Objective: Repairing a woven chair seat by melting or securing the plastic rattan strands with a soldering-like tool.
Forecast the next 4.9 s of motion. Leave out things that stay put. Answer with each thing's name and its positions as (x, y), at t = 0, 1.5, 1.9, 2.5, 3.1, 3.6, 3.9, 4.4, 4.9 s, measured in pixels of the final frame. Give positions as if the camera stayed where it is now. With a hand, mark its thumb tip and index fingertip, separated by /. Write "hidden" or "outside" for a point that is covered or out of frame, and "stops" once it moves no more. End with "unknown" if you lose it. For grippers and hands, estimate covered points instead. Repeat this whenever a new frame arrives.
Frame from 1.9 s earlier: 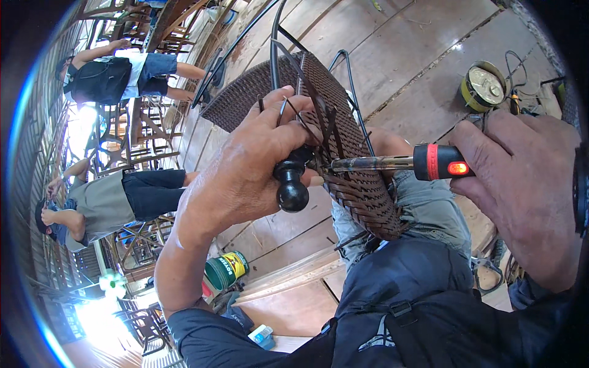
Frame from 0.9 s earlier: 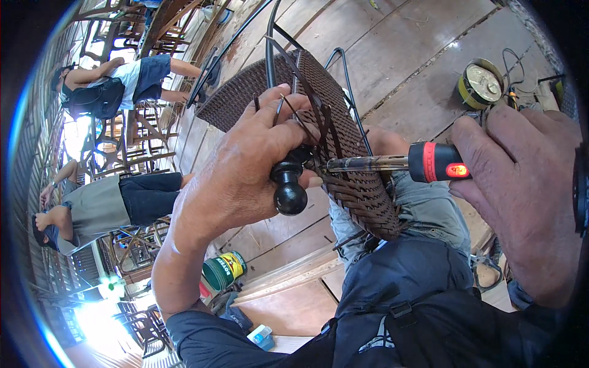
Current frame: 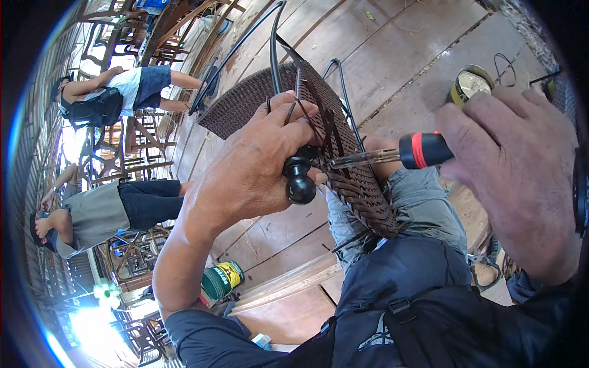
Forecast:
black and red soldering iron: (412, 151) (414, 161) (386, 140) (337, 110) (326, 108) (324, 106) (322, 106) (324, 111) (318, 110)
brown woven rattan chair with black metal frame: (315, 124) (318, 127) (315, 121) (310, 113) (299, 121) (300, 118) stops
right hand: (448, 173)/(462, 129) (485, 169)/(503, 133) unknown

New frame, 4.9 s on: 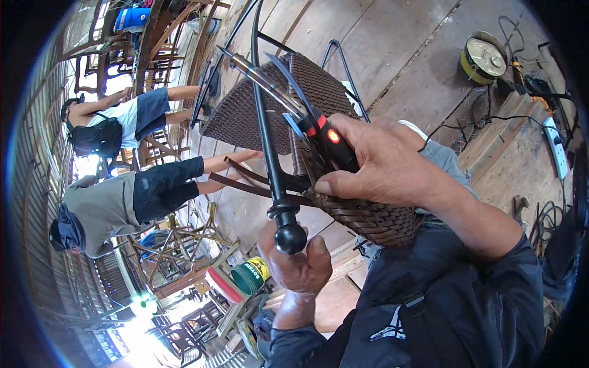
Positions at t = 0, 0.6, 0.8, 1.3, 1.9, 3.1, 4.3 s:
black and red soldering iron: (312, 122) (312, 120) (310, 120) (310, 125) (314, 128) (316, 125) (386, 94)
brown woven rattan chair with black metal frame: (294, 132) (294, 138) (293, 137) (294, 140) (296, 142) (298, 140) (312, 144)
left hand: (312, 228)/(300, 220) (316, 201)/(310, 184) (315, 197)/(317, 201) (313, 195)/(319, 200) (312, 199)/(313, 199) (319, 203)/(321, 199) (314, 196)/(319, 195)
right hand: (322, 186)/(324, 146) (327, 184)/(327, 152) (326, 182)/(322, 150) (325, 187)/(318, 148) (327, 186)/(316, 146) (332, 188)/(323, 153) (376, 152)/(378, 125)

